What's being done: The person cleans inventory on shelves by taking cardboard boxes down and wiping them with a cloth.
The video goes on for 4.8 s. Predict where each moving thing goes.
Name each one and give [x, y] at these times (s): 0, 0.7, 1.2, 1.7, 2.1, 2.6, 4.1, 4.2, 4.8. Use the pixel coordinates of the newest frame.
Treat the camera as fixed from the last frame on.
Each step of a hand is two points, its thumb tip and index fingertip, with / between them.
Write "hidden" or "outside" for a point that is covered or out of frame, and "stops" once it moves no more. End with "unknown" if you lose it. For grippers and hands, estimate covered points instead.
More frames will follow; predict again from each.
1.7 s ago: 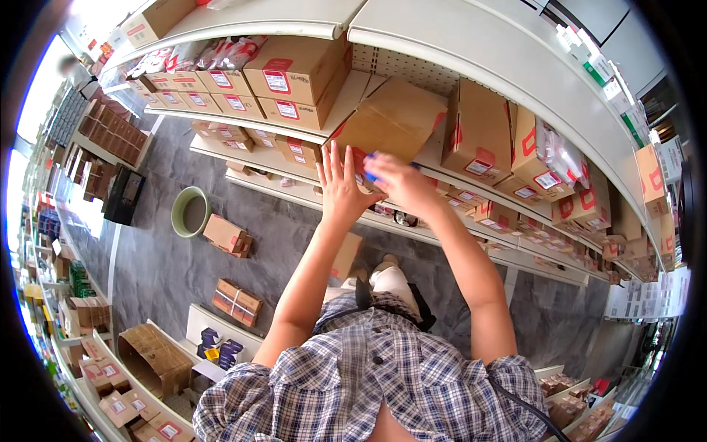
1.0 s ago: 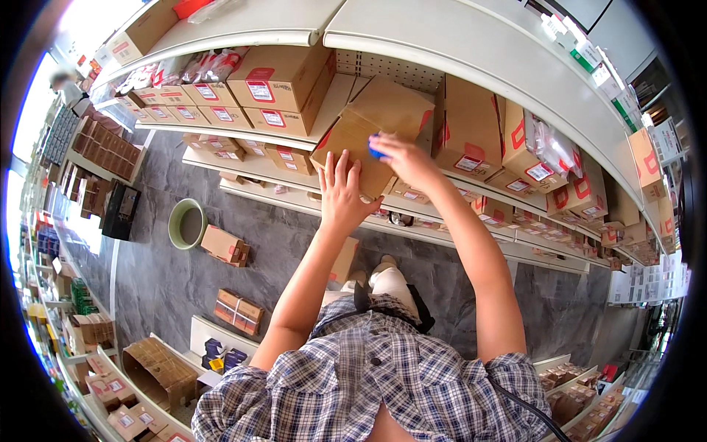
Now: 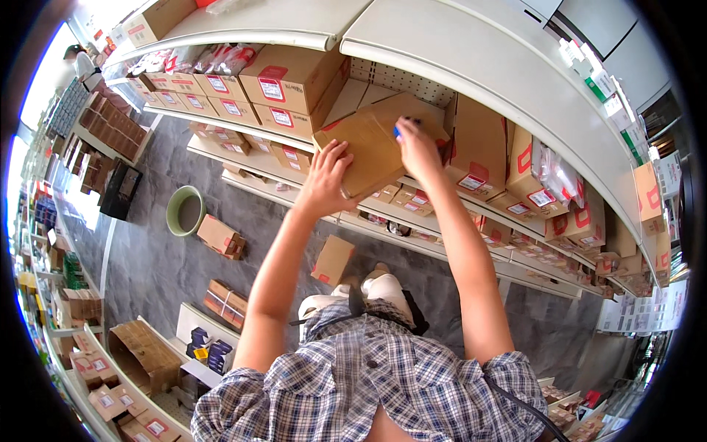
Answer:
blue cloth: [402, 129] [369, 127] [364, 122] [358, 115] [413, 107] [402, 112] [263, 225] [256, 229] [262, 217]
left hand: [359, 194]/[350, 156] [367, 189]/[354, 146] [370, 186]/[356, 145] unknown
right hand: [400, 138]/[399, 126] [367, 135]/[360, 121] [362, 128]/[354, 116] [358, 122]/[351, 111] [412, 107]/[409, 96] [402, 112]/[399, 104] [247, 259]/[232, 232] [245, 265]/[229, 239] [241, 253]/[232, 227]

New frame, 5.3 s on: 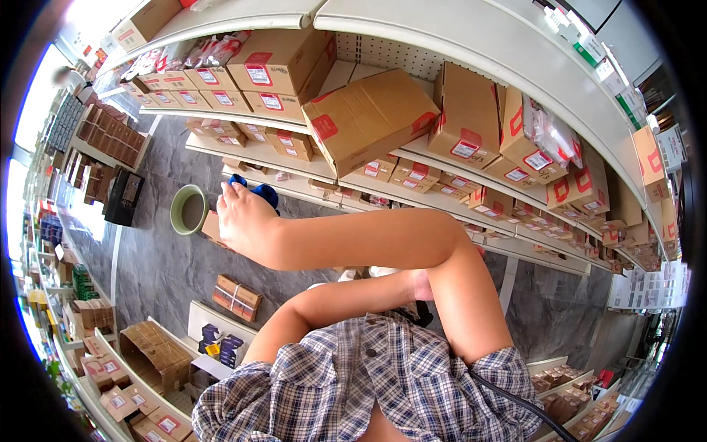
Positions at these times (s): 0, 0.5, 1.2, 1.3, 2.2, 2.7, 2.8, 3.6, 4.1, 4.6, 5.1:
brown cardboard box with red logos: [368, 120] [368, 120] [368, 120] [368, 120] [370, 110] [368, 101] [364, 102] [371, 99] [367, 103] [374, 104] [376, 119]
blue cloth: [256, 193] [266, 190] [287, 150] [326, 124] [421, 146] [315, 108] [349, 89] [327, 111] [401, 93] [387, 98] [436, 99]
left hand: [465, 250]/[477, 253] [460, 262]/[474, 264] [422, 236]/[425, 219] [356, 206]/[351, 187] [340, 157]/[315, 113] [334, 150]/[298, 108] [336, 152]/[298, 109] [335, 142]/[304, 100] [333, 146]/[303, 97] [364, 137]/[360, 78] [362, 144]/[370, 97]
right hand: [241, 230]/[231, 208] [249, 226]/[240, 207] [272, 182]/[261, 168] [332, 137]/[323, 118] [415, 151]/[424, 134] [322, 122]/[316, 103] [352, 103]/[350, 84] [333, 131]/[324, 115] [400, 103]/[401, 87] [383, 114]/[385, 96] [426, 109]/[432, 91]

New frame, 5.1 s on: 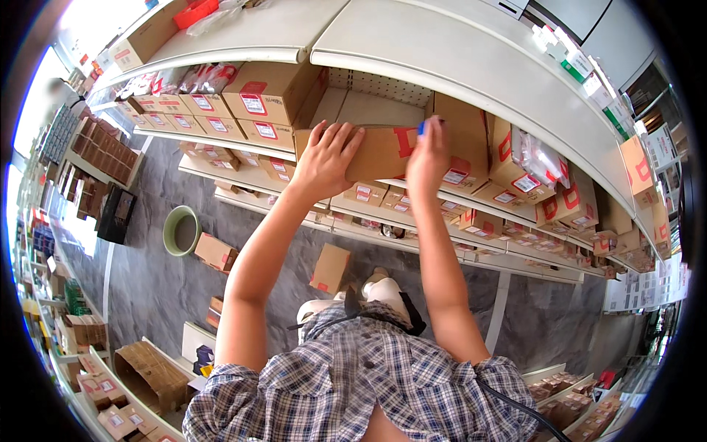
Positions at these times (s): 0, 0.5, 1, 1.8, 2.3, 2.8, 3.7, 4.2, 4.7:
brown cardboard box with red logos: [368, 151] [368, 153] [365, 158] [359, 168] [365, 167] [385, 155] [396, 149] [393, 152] [366, 152]
blue cloth: [425, 128] [425, 143] [428, 160] [428, 186] [431, 199] [431, 187] [373, 167] [367, 177] [399, 203]
left hand: [354, 174]/[361, 129] [353, 172]/[360, 127] [354, 176]/[362, 135] [329, 185]/[337, 151] [330, 171]/[329, 134] [362, 189]/[351, 152] [363, 176]/[360, 139] [362, 176]/[357, 136] [329, 181]/[320, 151]
right hand: [415, 139]/[421, 121] [414, 154]/[419, 135] [418, 171]/[426, 153] [440, 175]/[436, 164] [426, 178]/[436, 170] [415, 172]/[443, 163] [357, 178]/[367, 149] [365, 192]/[363, 171] [410, 175]/[406, 165]

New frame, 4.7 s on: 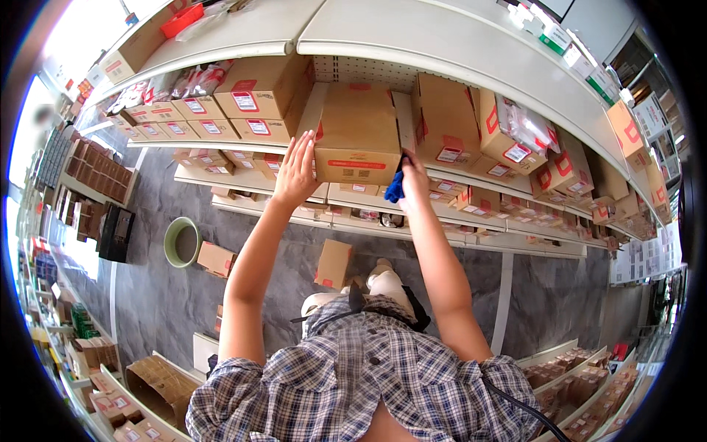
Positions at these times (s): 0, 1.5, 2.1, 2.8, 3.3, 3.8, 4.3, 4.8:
blue cloth: [395, 186] [339, 142] [334, 126] [308, 160] [307, 164] [383, 123] [380, 108] [418, 121]
left hand: [325, 170]/[314, 140] [338, 181]/[305, 141] [324, 180]/[293, 136] [323, 180]/[292, 134] [318, 178]/[290, 132] [322, 183]/[298, 135] [321, 182]/[299, 133] [309, 164]/[309, 114]
right hand: [403, 158]/[399, 149] [341, 158]/[337, 144] [335, 146]/[327, 128] [321, 176]/[305, 163] [313, 187]/[299, 174] [381, 142]/[379, 122] [378, 123]/[375, 107] [406, 121]/[419, 102]

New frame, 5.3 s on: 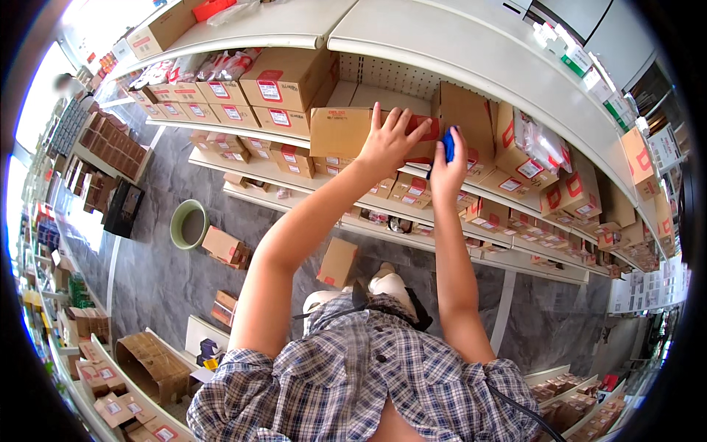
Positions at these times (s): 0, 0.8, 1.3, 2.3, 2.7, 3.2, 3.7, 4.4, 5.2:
brown cardboard box with red logos: [372, 135] [374, 141] [365, 141] [364, 145] [366, 145] [378, 150] [381, 136] stops
blue cloth: [447, 147] [440, 172] [430, 168] [429, 167] [424, 181] [437, 188] [371, 155] [433, 149] [433, 174]
left hand: [401, 159]/[426, 121] [400, 163]/[426, 131] [367, 176]/[389, 168] [357, 185]/[359, 159] [357, 192]/[357, 169] [367, 202]/[367, 172] [360, 182]/[356, 135] [363, 181]/[359, 131] [360, 178]/[339, 125]
right hand: [439, 143]/[451, 129] [439, 162]/[442, 151] [427, 163]/[434, 148] [424, 166]/[424, 139] [421, 180]/[429, 152] [438, 183]/[439, 163] [379, 168]/[373, 148] [423, 158]/[436, 135] [431, 169]/[444, 153]

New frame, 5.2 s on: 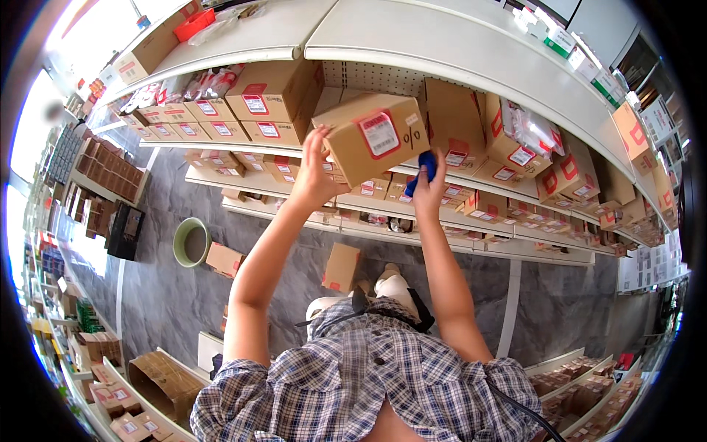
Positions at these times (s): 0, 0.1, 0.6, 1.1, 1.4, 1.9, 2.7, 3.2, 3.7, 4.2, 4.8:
brown cardboard box with red logos: [370, 137] [349, 127] [349, 144] [352, 142] [361, 146] [372, 153] [371, 150] [367, 152] [371, 152] stops
blue cloth: [424, 170] [410, 164] [385, 146] [383, 134] [387, 139] [354, 137] [375, 119] [362, 120] [330, 127] [382, 133] [414, 115]
left hand: [351, 181]/[324, 131] [344, 182]/[301, 132] [301, 171]/[304, 163] [313, 175]/[318, 170] [328, 177]/[329, 174] [330, 182]/[330, 189] [339, 190]/[316, 158] stops
right hand: [422, 165]/[433, 148] [411, 163]/[421, 143] [388, 156]/[385, 138] [382, 142]/[382, 126] [387, 143]/[387, 129] [354, 139]/[354, 127] [368, 120]/[367, 113] [366, 125]/[365, 114] [332, 132]/[327, 120] [389, 139]/[385, 128] [419, 121]/[414, 111]

